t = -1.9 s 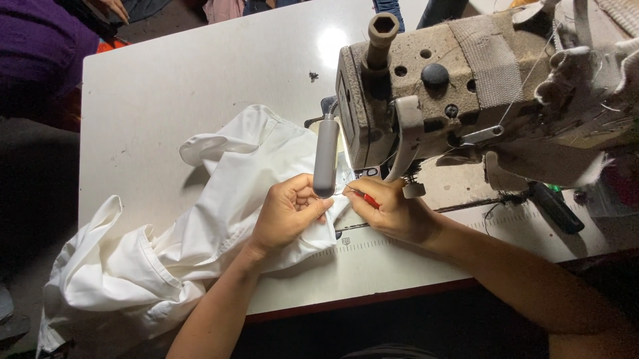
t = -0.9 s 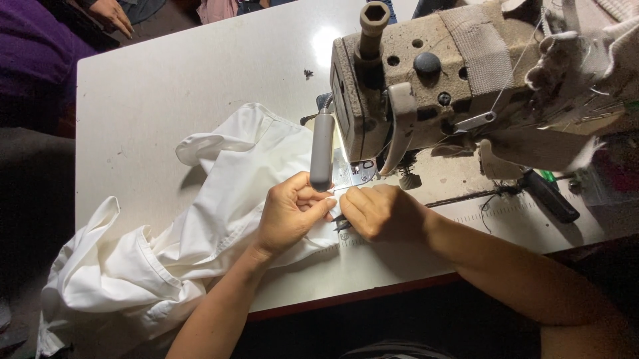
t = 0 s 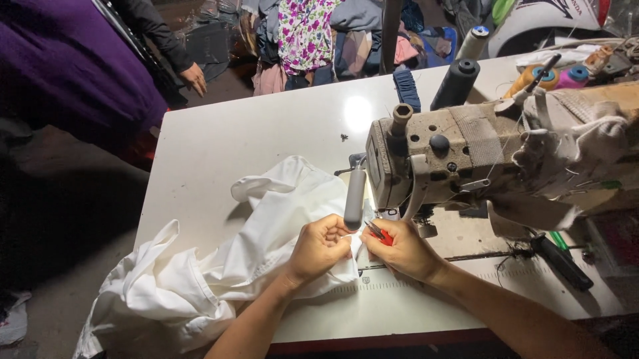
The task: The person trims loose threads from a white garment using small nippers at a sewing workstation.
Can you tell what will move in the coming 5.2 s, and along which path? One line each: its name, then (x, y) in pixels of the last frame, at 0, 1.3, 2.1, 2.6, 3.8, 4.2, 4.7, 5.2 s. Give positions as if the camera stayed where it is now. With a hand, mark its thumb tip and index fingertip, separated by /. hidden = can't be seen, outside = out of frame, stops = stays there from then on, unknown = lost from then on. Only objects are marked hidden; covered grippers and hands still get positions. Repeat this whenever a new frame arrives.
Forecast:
red thread nippers: (382, 235) (377, 243) (379, 242) (379, 240) (384, 242) (379, 245) (376, 256) (389, 244)
left hand: (352, 240)/(353, 233) (344, 240)/(348, 227) (348, 237)/(352, 227) (345, 239)/(351, 230) (344, 241)/(349, 236) (345, 242)/(350, 235) (350, 243)/(354, 241) (346, 235)/(350, 220)
right hand: (362, 234)/(368, 248) (364, 245)/(354, 234) (366, 244)/(353, 234) (365, 242)/(353, 237) (370, 241)/(363, 231) (366, 242)/(359, 231) (368, 251)/(366, 252) (370, 242)/(367, 218)

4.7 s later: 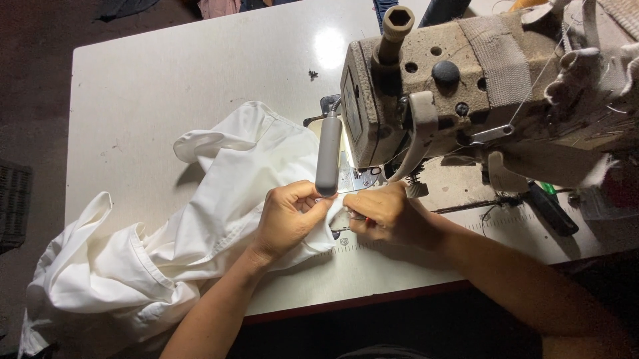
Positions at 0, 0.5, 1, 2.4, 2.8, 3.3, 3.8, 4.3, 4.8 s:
red thread nippers: (357, 214) (371, 199) (350, 198) (359, 200) stops
left hand: (328, 202)/(332, 200) (323, 194)/(327, 177) (329, 199)/(335, 183) (323, 198)/(329, 187) (325, 198)/(331, 186) (322, 199)/(328, 191) (320, 200)/(326, 189) (323, 196)/(328, 185) (324, 195)/(328, 182)
right hand: (348, 210)/(346, 210) (350, 199)/(345, 172) (340, 204)/(336, 187) (344, 200)/(326, 187) (347, 199)/(333, 184) (341, 204)/(328, 194) stops

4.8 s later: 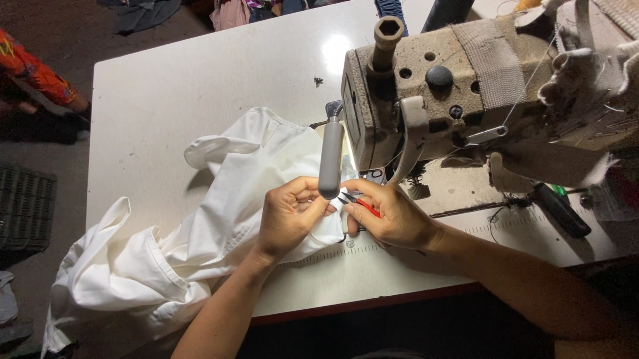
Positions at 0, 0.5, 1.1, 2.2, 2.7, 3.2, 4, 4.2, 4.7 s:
red thread nippers: (365, 205) (365, 204) (369, 199) (367, 192) (365, 193) (371, 192) (365, 198) (363, 203) (360, 207)
left hand: (328, 198)/(333, 185) (324, 195)/(333, 185) (324, 195)/(332, 185) (331, 196)/(328, 190) (327, 197)/(336, 188) (337, 197)/(332, 191) (337, 206)/(335, 195) (332, 197)/(328, 193) (333, 199)/(330, 201)
right hand: (348, 208)/(335, 194) (348, 210)/(335, 190) (352, 198)/(341, 182) (350, 192)/(347, 207) (345, 194)/(360, 212) (350, 193)/(356, 213) (346, 199)/(343, 210) (351, 202)/(337, 189) (345, 209)/(333, 192)

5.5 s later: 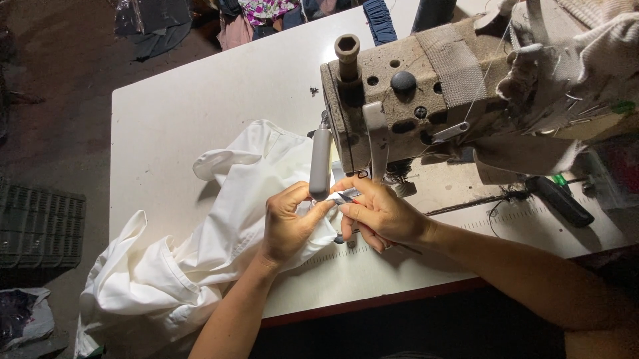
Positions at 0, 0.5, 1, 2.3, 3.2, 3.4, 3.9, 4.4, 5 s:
red thread nippers: (357, 205) (369, 222) (368, 200) (361, 205) hidden hidden (371, 203) (368, 196) (362, 192)
left hand: (332, 203)/(330, 200) (333, 203)/(330, 200) (336, 206)/(333, 198) (337, 206)/(331, 201) (340, 210)/(337, 196) (340, 214)/(338, 201) (339, 209)/(336, 194) (339, 206)/(337, 193) (333, 197)/(331, 188)
right hand: (345, 206)/(333, 193) (345, 204)/(333, 193) (352, 202)/(340, 190) (347, 208)/(333, 193) (347, 207)/(339, 200) (345, 213)/(338, 202) (358, 199)/(352, 199) (343, 208)/(345, 206) (346, 198)/(347, 210)

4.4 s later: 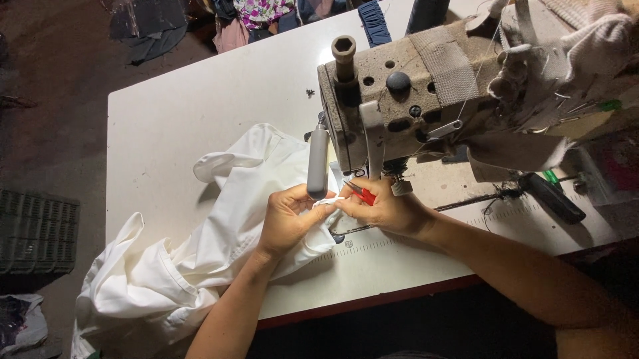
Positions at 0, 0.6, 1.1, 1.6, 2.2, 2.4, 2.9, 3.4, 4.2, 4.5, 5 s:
white garment: (218, 234) (217, 233) (225, 226) (225, 220) (214, 224) (212, 220) (213, 220) (209, 223) (210, 226) stops
red thread nippers: (364, 195) (358, 192) hidden hidden (345, 188) (349, 177) (349, 173) (348, 178) (349, 186) stops
left hand: (336, 207)/(334, 193) (329, 197)/(327, 188) (320, 181)/(317, 176) (329, 190)/(330, 184) (324, 209)/(318, 186) (321, 205)/(309, 187) (320, 212)/(308, 177) (289, 171)/(283, 159) (307, 178)/(302, 171) (317, 186)/(306, 174) (318, 187)/(311, 177)

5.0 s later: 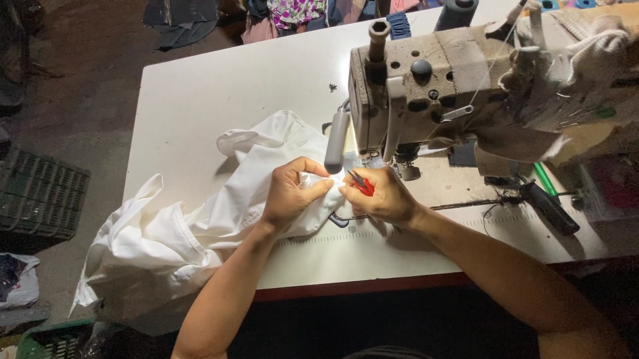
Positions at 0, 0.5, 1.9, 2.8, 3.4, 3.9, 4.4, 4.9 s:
left hand: (332, 180)/(327, 170) (331, 183)/(335, 177) (330, 199)/(331, 187) (332, 197)/(331, 184) (332, 195)/(331, 183) (335, 197)/(337, 186) (335, 198)/(337, 186) (332, 194)/(332, 181)
right hand: (346, 189)/(347, 191) (345, 189)/(344, 185) (354, 190)/(351, 206) (349, 195)/(351, 214) (353, 189)/(352, 204) (348, 191)/(355, 202) (346, 187)/(355, 205) (349, 190)/(349, 210)

